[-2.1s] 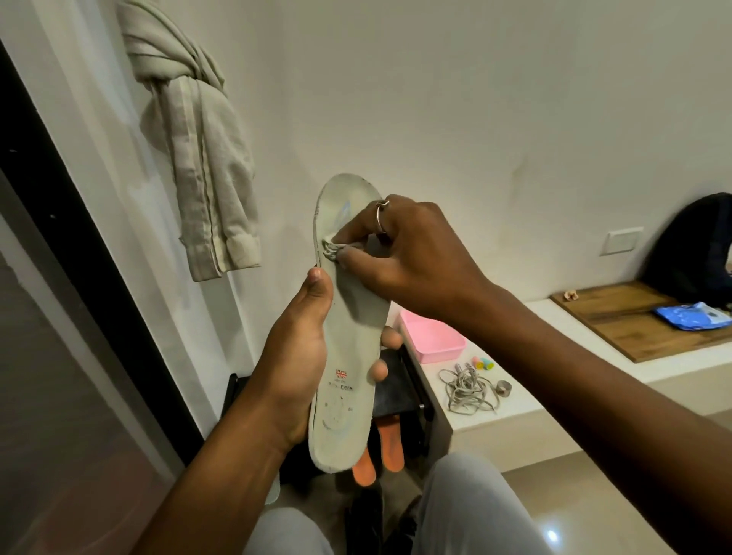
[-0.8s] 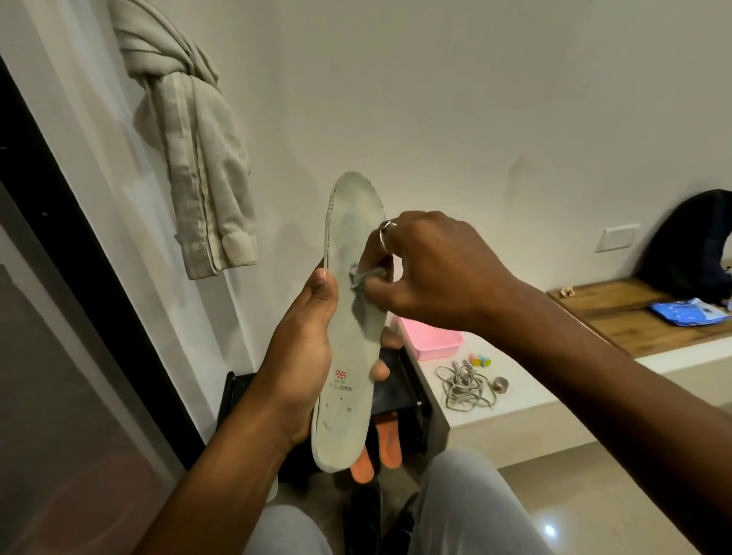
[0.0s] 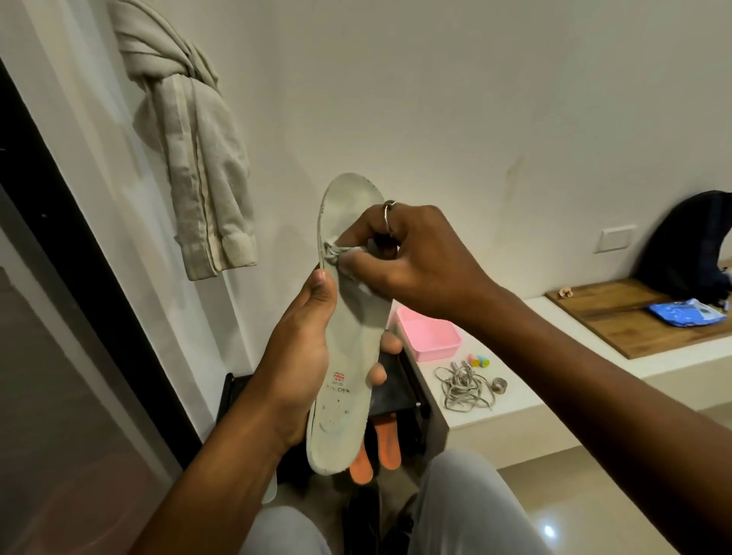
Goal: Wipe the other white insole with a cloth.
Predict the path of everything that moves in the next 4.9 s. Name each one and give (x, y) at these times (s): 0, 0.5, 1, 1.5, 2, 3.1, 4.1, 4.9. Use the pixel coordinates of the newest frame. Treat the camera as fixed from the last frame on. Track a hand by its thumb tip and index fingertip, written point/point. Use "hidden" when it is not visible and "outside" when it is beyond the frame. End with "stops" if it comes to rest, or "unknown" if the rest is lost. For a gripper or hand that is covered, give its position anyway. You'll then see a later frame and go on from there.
white insole with red logo: (352, 326) (365, 328) (356, 328) (355, 329) (370, 335) (357, 329) (355, 323) (362, 329)
small crumpled cloth: (334, 252) (370, 220) (356, 285) (346, 251) (358, 222) (346, 227) (359, 251) (354, 235)
left hand: (329, 265)/(387, 285) (340, 267)/(397, 290) (333, 268)/(385, 278) (336, 266)/(391, 280) (350, 270)/(400, 289) (335, 264)/(390, 282) (336, 266)/(384, 281) (340, 269)/(391, 286)
right hand: (345, 251)/(342, 252) (380, 219)/(379, 216) (362, 278)/(359, 274) (352, 253)/(354, 247) (366, 220)/(363, 219) (356, 225)/(357, 227) (367, 246)/(370, 247) (357, 238)/(360, 239)

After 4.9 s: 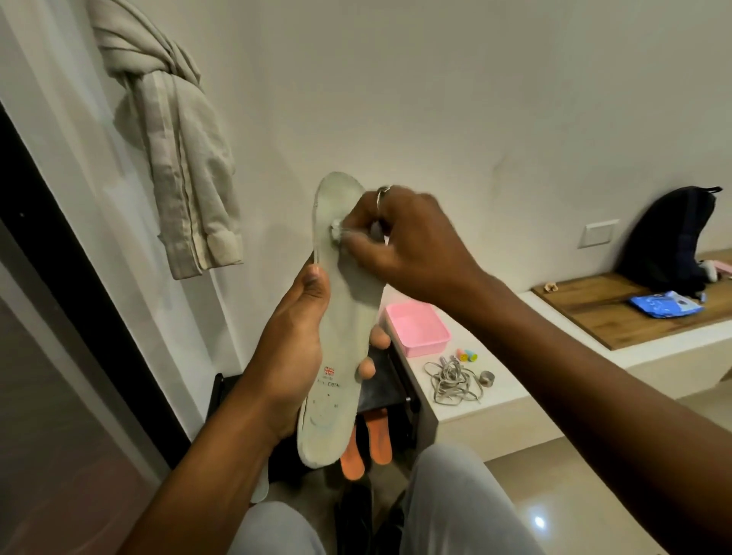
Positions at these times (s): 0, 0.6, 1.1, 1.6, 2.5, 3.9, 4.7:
white insole with red logo: (345, 323) (335, 321) (344, 315) (347, 323) (356, 326) (333, 315) (329, 316)
small crumpled cloth: (337, 231) (313, 253) (348, 240) (332, 216) (332, 198) (333, 256) (328, 266)
left hand: (323, 264)/(374, 280) (315, 263)/(362, 276) (319, 258)/(368, 269) (322, 263)/(376, 280) (337, 269)/(380, 285) (310, 264)/(356, 266) (300, 262)/(352, 259)
right hand: (341, 234)/(344, 235) (323, 254)/(325, 255) (358, 235)/(356, 236) (339, 219)/(342, 221) (342, 198)/(340, 202) (338, 257)/(340, 253) (336, 265)/(340, 264)

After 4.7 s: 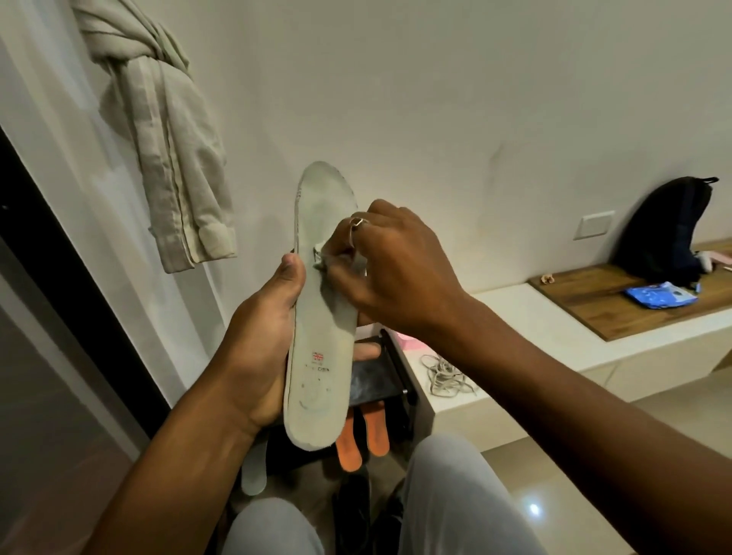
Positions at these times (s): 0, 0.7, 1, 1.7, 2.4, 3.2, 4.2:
white insole with red logo: (323, 309) (301, 296) (308, 302) (304, 261) (306, 250) (297, 251) (315, 240)
small crumpled cloth: (320, 257) (281, 336) (305, 288) (283, 307) (283, 316) (280, 343) (289, 287)
left hand: (292, 254)/(346, 250) (271, 249)/(340, 249) (279, 250)/(340, 252) (265, 251)/(339, 251) (262, 249)/(331, 244) (259, 249)/(332, 249) (276, 250)/(355, 259)
right hand: (329, 257)/(333, 255) (292, 331)/(296, 327) (312, 291)/(319, 291) (294, 302)/(290, 302) (299, 313)/(289, 309) (294, 333)/(285, 330) (299, 286)/(295, 283)

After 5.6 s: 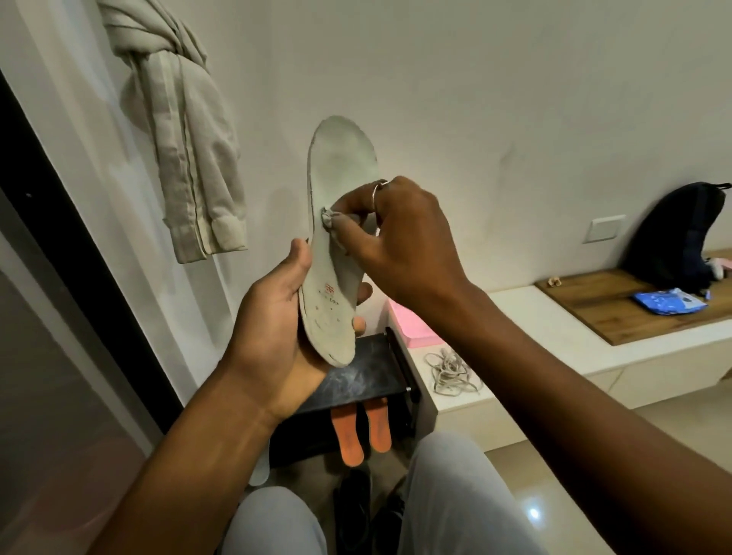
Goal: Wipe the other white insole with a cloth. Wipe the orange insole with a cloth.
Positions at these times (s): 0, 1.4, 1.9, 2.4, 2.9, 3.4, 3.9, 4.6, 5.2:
white insole with red logo: (334, 246) (316, 246) (318, 247) (331, 252) (340, 263) (323, 328) (316, 421) (300, 441) (305, 450)
small crumpled cloth: (329, 219) (305, 305) (295, 315) (327, 258) (339, 247) (334, 280) (332, 349) (335, 347) (339, 348)
left hand: (307, 239)/(362, 230) (280, 248)/(348, 250) (284, 248)/(355, 256) (301, 252)/(349, 252) (311, 256)/(354, 253) (319, 339)/(327, 332) (302, 430)/(306, 433) (294, 446)/(293, 448) (296, 442)/(289, 446)
right hand: (331, 216)/(334, 216) (318, 302)/(312, 301) (310, 309)/(304, 306) (333, 251)/(333, 248) (346, 242)/(345, 243) (338, 278)/(337, 284) (333, 345)/(334, 355) (338, 344)/(335, 344) (343, 345)/(339, 346)

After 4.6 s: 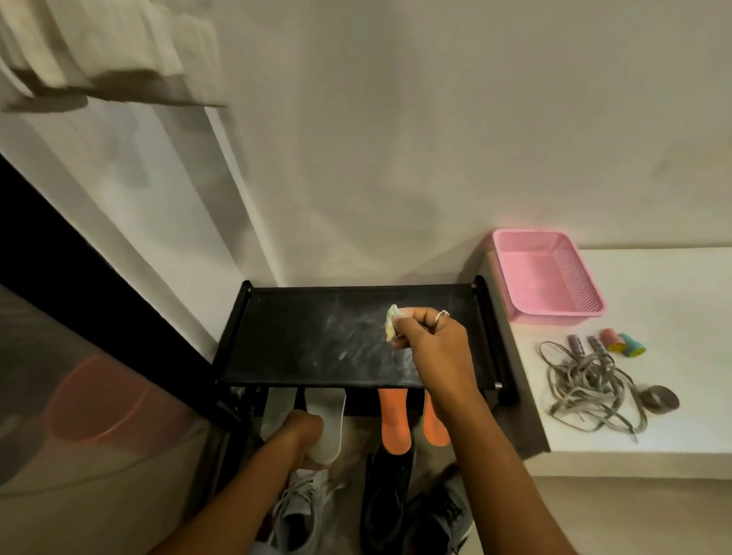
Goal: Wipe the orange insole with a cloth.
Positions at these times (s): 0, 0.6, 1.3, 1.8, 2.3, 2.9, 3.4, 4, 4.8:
white insole with red logo: (326, 421) (336, 416) (335, 406) stops
small crumpled cloth: (392, 323) (399, 319) (404, 317) (409, 316) (406, 338) hidden hidden hidden hidden
orange insole: (395, 420) (395, 420) (397, 419) (405, 418) (402, 474) hidden hidden hidden hidden
left hand: (315, 429)/(316, 426) (326, 406)/(318, 405) (400, 411)/(388, 404) (395, 415)/(398, 421) (380, 466)/(378, 463) unknown
right hand: (398, 319)/(392, 319) (406, 317)/(399, 317) (411, 314)/(406, 312) (416, 311)/(410, 310) (407, 330)/(402, 346) unknown

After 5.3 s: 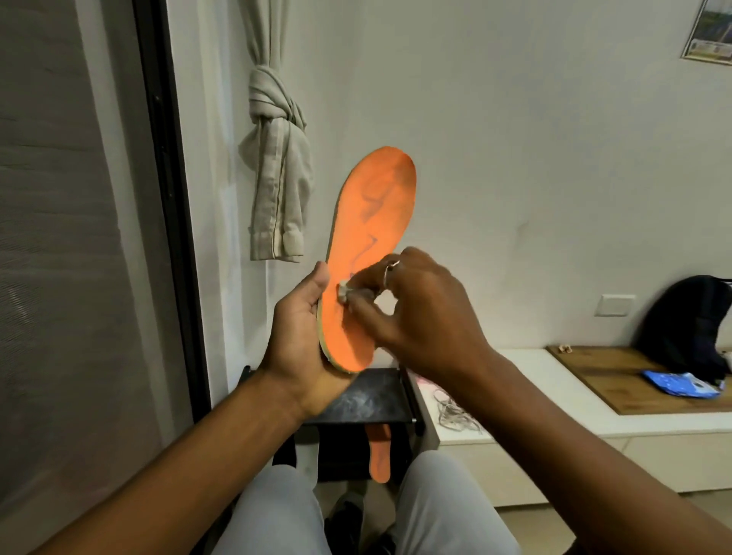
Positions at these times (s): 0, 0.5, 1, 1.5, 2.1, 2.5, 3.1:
small crumpled cloth: (345, 293) (354, 277) (349, 305) (365, 270) (330, 349) (335, 326) (364, 307)
orange insole: (363, 256) (367, 266) (373, 272) (375, 286) (351, 282) (356, 273) (380, 273)
left hand: (324, 267)/(379, 266) (332, 270)/(381, 268) (340, 274)/(393, 273) (332, 272)/(395, 275) (318, 263)/(384, 282) (320, 265)/(384, 279) (348, 278)/(397, 282)
right hand: (353, 292)/(352, 294) (360, 277)/(359, 277) (356, 306)/(357, 301) (369, 271)/(368, 266) (340, 353)/(336, 350) (346, 329)/(344, 331) (372, 307)/(369, 298)

